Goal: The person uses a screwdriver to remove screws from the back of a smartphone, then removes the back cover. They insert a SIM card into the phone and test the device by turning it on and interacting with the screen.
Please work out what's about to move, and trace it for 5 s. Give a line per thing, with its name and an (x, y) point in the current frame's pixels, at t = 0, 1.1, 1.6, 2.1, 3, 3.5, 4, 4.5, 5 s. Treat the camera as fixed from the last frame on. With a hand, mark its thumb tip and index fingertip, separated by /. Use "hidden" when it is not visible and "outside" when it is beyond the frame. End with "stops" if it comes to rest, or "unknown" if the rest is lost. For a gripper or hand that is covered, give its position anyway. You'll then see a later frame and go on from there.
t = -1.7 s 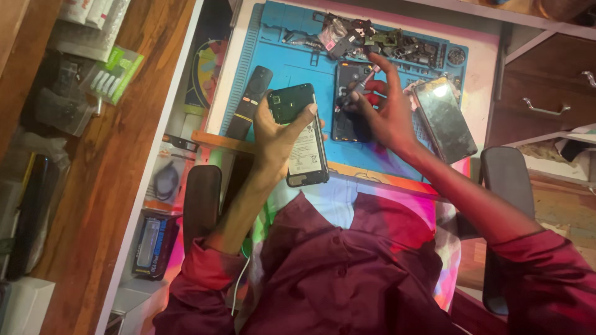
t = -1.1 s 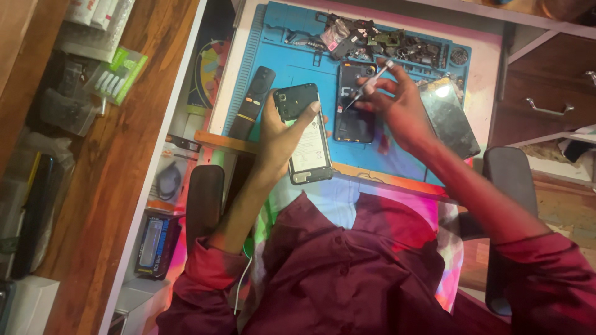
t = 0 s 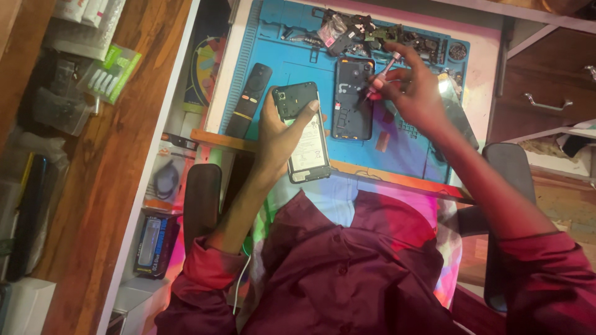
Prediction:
opened smartphone with white battery: (303, 133) (315, 140) (316, 140) (317, 140) (315, 139) (316, 140) (315, 142) stops
silver precision screwdriver: (380, 79) (368, 85) (367, 86) (365, 87) (364, 86) (363, 87) (354, 99) (346, 104) (343, 99)
left hand: (316, 104)/(301, 96) (325, 111)/(314, 101) stops
right hand: (377, 84)/(387, 46) (360, 94)/(390, 41) (358, 96)/(387, 43) (356, 97)/(384, 44) (357, 94)/(381, 47) (357, 93)/(382, 46) (349, 109)/(363, 64) (357, 109)/(340, 85) (348, 108)/(348, 71)

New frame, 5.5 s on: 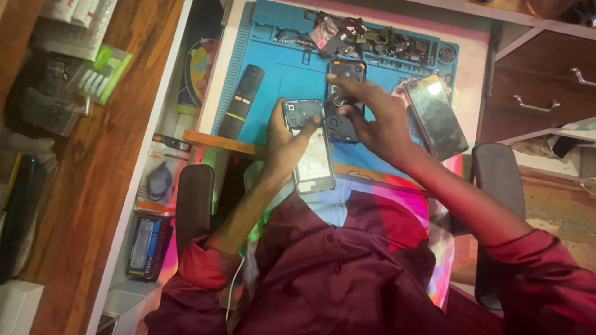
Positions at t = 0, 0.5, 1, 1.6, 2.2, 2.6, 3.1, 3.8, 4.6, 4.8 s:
opened smartphone with white battery: (309, 146) (310, 145) (310, 148) (305, 141) (318, 151) (325, 154) (325, 155) stops
silver precision screwdriver: (335, 101) (338, 104) (341, 101) (361, 90) (365, 81) (353, 84) stops
left hand: (321, 114)/(306, 102) (320, 116)/(302, 101) (323, 118)/(310, 103) (311, 108)/(303, 101) (326, 122)/(309, 103) (334, 124)/(320, 107) (337, 126)/(320, 105) (337, 128)/(325, 113) (317, 115)/(323, 124) (313, 112)/(317, 103)
right hand: (337, 111)/(332, 76) (336, 117)/(337, 83) (339, 114)/(343, 70) (355, 101)/(359, 68) (364, 81)/(373, 47) (349, 88)/(363, 49) (348, 89)/(364, 49) (349, 88)/(369, 49) (352, 89)/(373, 53) (349, 90)/(372, 54)

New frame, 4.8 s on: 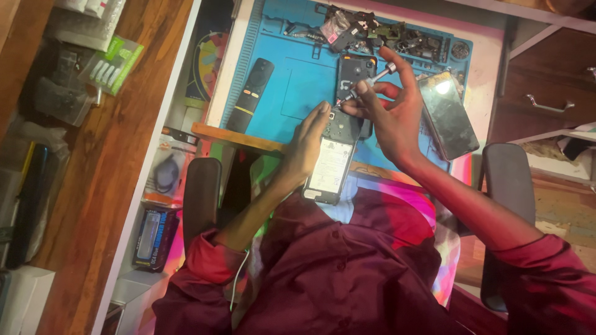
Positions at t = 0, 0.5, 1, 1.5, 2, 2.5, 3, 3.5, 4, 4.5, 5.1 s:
opened smartphone with white battery: (332, 156) (332, 157) (329, 156) (330, 156) (329, 157) (329, 158) (331, 157) (311, 137) (312, 138) (315, 141) (320, 144)
silver precision screwdriver: (368, 85) (368, 85) (340, 105) (335, 102) (335, 99) (331, 105) (333, 103) (386, 74) (371, 83) (369, 79) (367, 80)
left hand: (323, 108)/(327, 100) (321, 103)/(331, 99) (347, 134)/(330, 116) (348, 134)/(328, 113) (346, 136)/(328, 118) (347, 136)/(330, 119) (347, 135)/(329, 116) (323, 106)/(315, 98) (323, 109)/(315, 96) (334, 115)/(325, 104) (340, 120)/(330, 111)
right hand: (361, 87)/(385, 50) (358, 91)/(385, 48) (351, 108)/(339, 85) (353, 109)/(333, 81) (351, 105)/(333, 74) (336, 110)/(325, 85) (335, 112)/(326, 84) (380, 79)/(398, 34) (379, 92)/(378, 43) (373, 76)/(383, 44) (368, 81)/(380, 48)

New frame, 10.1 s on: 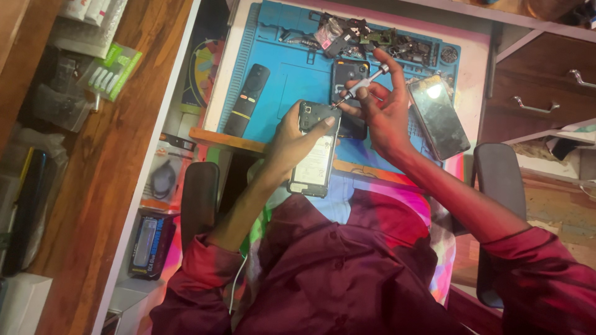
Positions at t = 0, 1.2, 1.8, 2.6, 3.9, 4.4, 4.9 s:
opened smartphone with white battery: (314, 149) (311, 148) (313, 148) (313, 148) (291, 114) (297, 120) (306, 125)
silver precision screwdriver: (360, 86) (336, 100) (335, 99) (336, 97) (360, 91) (358, 92) (354, 89)
left hand: (331, 121)/(323, 112) (327, 121)/(301, 101) (329, 122)/(312, 110) (329, 122)/(300, 101) (292, 93)/(296, 78) (302, 101)/(283, 73) (332, 126)/(333, 113)
right hand: (358, 90)/(380, 53) (349, 109)/(333, 90) (348, 108)/(333, 87) (352, 104)/(334, 80) (356, 101)/(360, 63) (356, 103)/(357, 63) (361, 93)/(361, 57)

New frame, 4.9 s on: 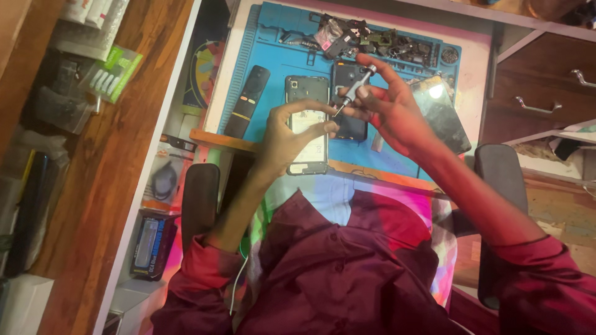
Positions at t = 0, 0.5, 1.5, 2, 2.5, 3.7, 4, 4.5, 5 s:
opened smartphone with white battery: (306, 126) (306, 126) (306, 126) (306, 126) (321, 135) (321, 140) stops
silver precision screwdriver: (355, 89) (358, 87) (365, 84) (364, 87) (366, 87) (342, 107) (337, 107) (337, 111) (337, 106)
left hand: (332, 126)/(333, 113) (330, 118)/(332, 113) (325, 114)/(330, 112) (325, 114)/(328, 112) (334, 125)/(306, 72) (337, 128)/(324, 94) (336, 130)/(318, 98) (340, 133)/(324, 102) (335, 131)/(322, 104)
right hand: (361, 93)/(361, 57) (362, 87)/(372, 49) (363, 90)/(390, 39) (361, 96)/(392, 48) (358, 97)/(392, 54) (345, 115)/(340, 90) (345, 115)/(331, 91) (338, 122)/(332, 93) (347, 115)/(335, 85)

